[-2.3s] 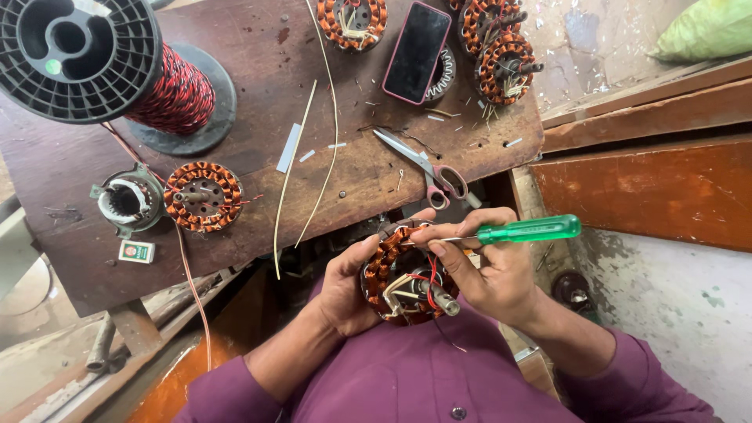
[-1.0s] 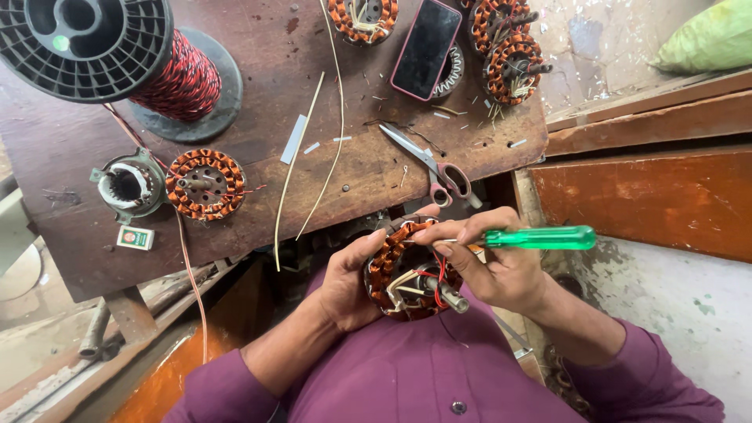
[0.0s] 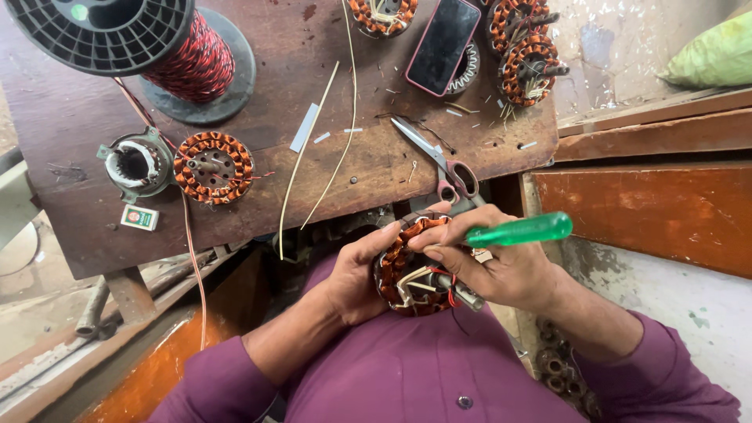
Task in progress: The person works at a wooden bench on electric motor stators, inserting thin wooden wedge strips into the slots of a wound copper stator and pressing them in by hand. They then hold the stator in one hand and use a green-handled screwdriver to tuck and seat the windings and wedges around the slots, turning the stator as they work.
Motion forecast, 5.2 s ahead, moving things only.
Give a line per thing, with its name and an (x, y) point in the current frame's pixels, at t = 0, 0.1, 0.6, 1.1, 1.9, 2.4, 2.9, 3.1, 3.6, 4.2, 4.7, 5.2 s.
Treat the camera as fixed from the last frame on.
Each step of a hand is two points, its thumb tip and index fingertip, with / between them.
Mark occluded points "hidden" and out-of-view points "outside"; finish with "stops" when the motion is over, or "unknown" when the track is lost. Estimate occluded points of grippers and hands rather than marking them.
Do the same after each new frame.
green-handled screwdriver: (488, 236) (476, 248) (498, 228) (475, 250) (516, 235) (485, 265) (512, 242) (498, 258) (516, 238) (524, 233) (519, 237) (510, 220)
right hand: (435, 252)/(446, 234) (433, 260)/(438, 244) (447, 246)/(461, 232) (431, 258)/(432, 254) (460, 245)/(476, 232) (441, 251)/(447, 244) (454, 244)/(465, 230) (444, 249)/(451, 240) (461, 243)/(474, 230) (463, 238)/(479, 222) (458, 238)/(470, 224) (451, 225)/(467, 215)

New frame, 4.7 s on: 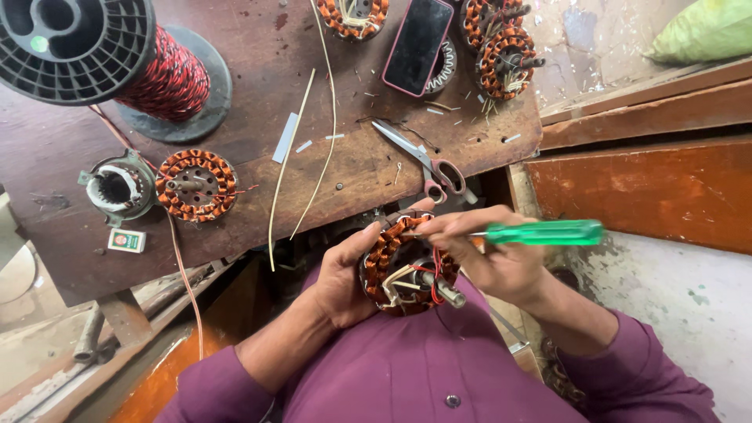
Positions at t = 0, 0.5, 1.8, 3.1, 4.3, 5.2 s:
copper-wound motor stator: (407, 263) (407, 264) (412, 272) (408, 268) (419, 283) (421, 281)
green-handled screwdriver: (501, 234) (490, 217) (506, 218) (493, 288) (517, 256) (496, 175)
left hand: (376, 220)/(427, 205) (366, 216)/(416, 217) (375, 238)/(425, 226) (377, 224)/(432, 211) (403, 253)/(448, 229) (395, 261)/(440, 226)
right hand: (441, 239)/(451, 224) (433, 226)/(448, 215) (441, 238)/(453, 227) (426, 271)/(436, 260) (450, 273)/(465, 261) (472, 229)/(459, 213)

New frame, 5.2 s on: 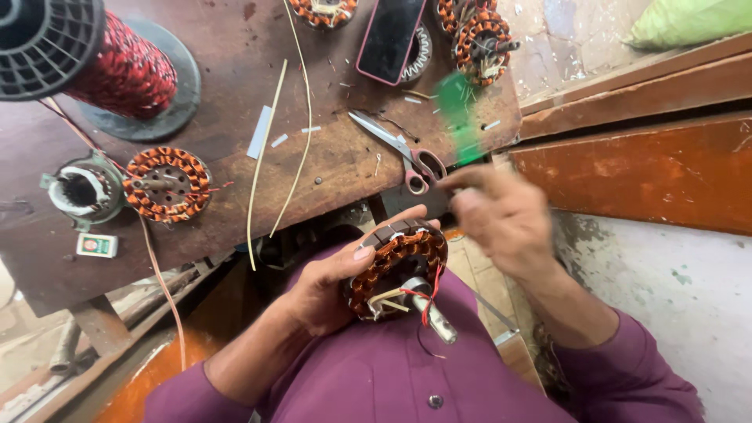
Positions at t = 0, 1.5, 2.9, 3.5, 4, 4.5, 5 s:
copper-wound motor stator: (397, 271) (387, 252) stops
green-handled screwdriver: (470, 159) (441, 177) (449, 184) (437, 191) (539, 203) (487, 291) (465, 309)
left hand: (367, 250)/(417, 214) (362, 259)/(358, 227) (366, 247)/(381, 220) (384, 253)/(379, 228) (379, 259)/(386, 228) (380, 255)/(383, 227) (383, 254)/(386, 226)
right hand: (448, 215)/(435, 200) (418, 224)/(405, 208) (441, 220)/(420, 208) (429, 226)/(406, 222) (486, 238)/(478, 224) (419, 260)/(439, 260) (416, 263)/(423, 264)

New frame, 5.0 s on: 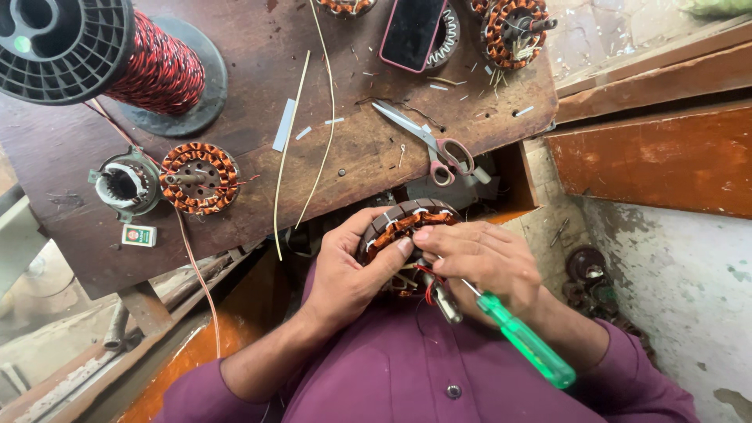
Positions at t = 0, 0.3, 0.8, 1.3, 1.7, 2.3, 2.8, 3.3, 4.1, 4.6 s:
copper-wound motor stator: (409, 249) (406, 247) (407, 249) (409, 250) (409, 250) (411, 251) (411, 256) (408, 261) (401, 245) (409, 210)
green-handled screwdriver: (490, 304) (538, 251) (508, 291) (510, 292) (512, 295) (466, 320) (543, 241) (496, 283) (439, 192) (488, 152)
left hand: (407, 246)/(410, 218) (402, 252)/(405, 216) (401, 252)/(403, 217) (401, 251)/(404, 219) (404, 252)/(406, 219) (406, 251)/(410, 219) (405, 254)/(407, 220) (405, 258)/(406, 226) (410, 314)/(365, 177) (447, 148)/(462, 144)
right hand: (440, 256)/(447, 258) (458, 245)/(467, 239) (442, 260)/(453, 263) (448, 260)/(456, 263) (448, 258)/(454, 263) (435, 279)/(435, 270) (463, 237)/(469, 230) (443, 248)/(442, 249) (435, 240)/(413, 237) (487, 176)/(467, 189)

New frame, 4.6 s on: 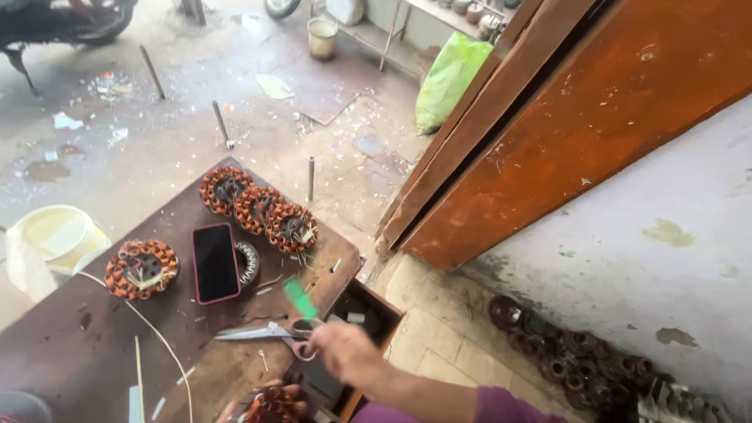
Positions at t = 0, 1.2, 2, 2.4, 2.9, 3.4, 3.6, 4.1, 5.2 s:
copper-wound motor stator: (270, 408) (287, 404) (287, 409) (284, 403) (279, 397) (284, 409) (284, 409) (286, 414) (281, 419)
green-handled screwdriver: (310, 315) (390, 362) (327, 357) (323, 326) (315, 397) (404, 352) (397, 365) (378, 391) (400, 365)
left hand: (268, 339)/(287, 324) (285, 366)/(316, 341) (289, 372)/(311, 350) (293, 368)/(315, 344) (287, 376)/(306, 340) (285, 363)/(313, 342) (278, 363)/(313, 344) (286, 369)/(315, 345) (275, 377)/(308, 353)
right hand: (321, 331)/(314, 351) (346, 376)/(353, 366) (317, 380)/(313, 367) (307, 365)/(308, 353) (313, 406)/(307, 359) (348, 367)/(361, 351) (334, 375)/(349, 361) (318, 380)/(324, 375) (338, 371)/(345, 360)

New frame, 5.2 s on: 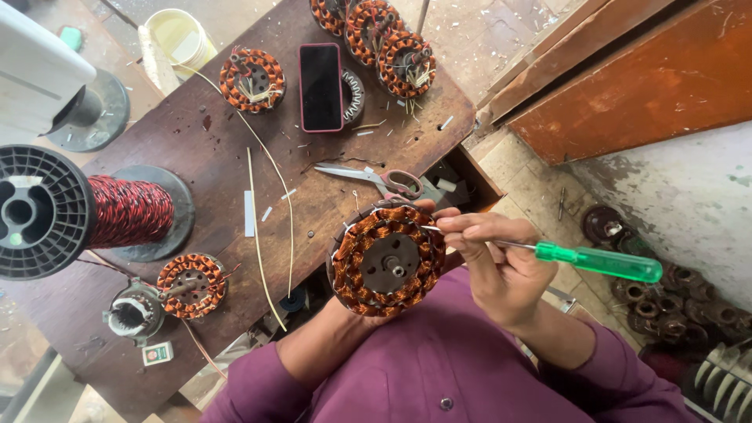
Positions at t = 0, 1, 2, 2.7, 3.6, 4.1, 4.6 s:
copper-wound motor stator: (385, 258) (390, 254) (390, 244) (390, 251) stops
green-handled screwdriver: (543, 250) (502, 224) (433, 281) (501, 237) (515, 204) (515, 203) (494, 231)
left hand: (385, 218)/(423, 204) (377, 202)/(428, 196) (392, 198)/(433, 188) (364, 191)/(431, 179) (367, 190)/(423, 178) (372, 194)/(424, 181) (363, 195)/(425, 188)
right hand: (460, 234)/(472, 224) (439, 259)/(445, 249) (422, 290)/(415, 281) (498, 232)/(455, 229) (458, 238)/(470, 228) (455, 234)/(467, 222) (474, 246)/(462, 242)

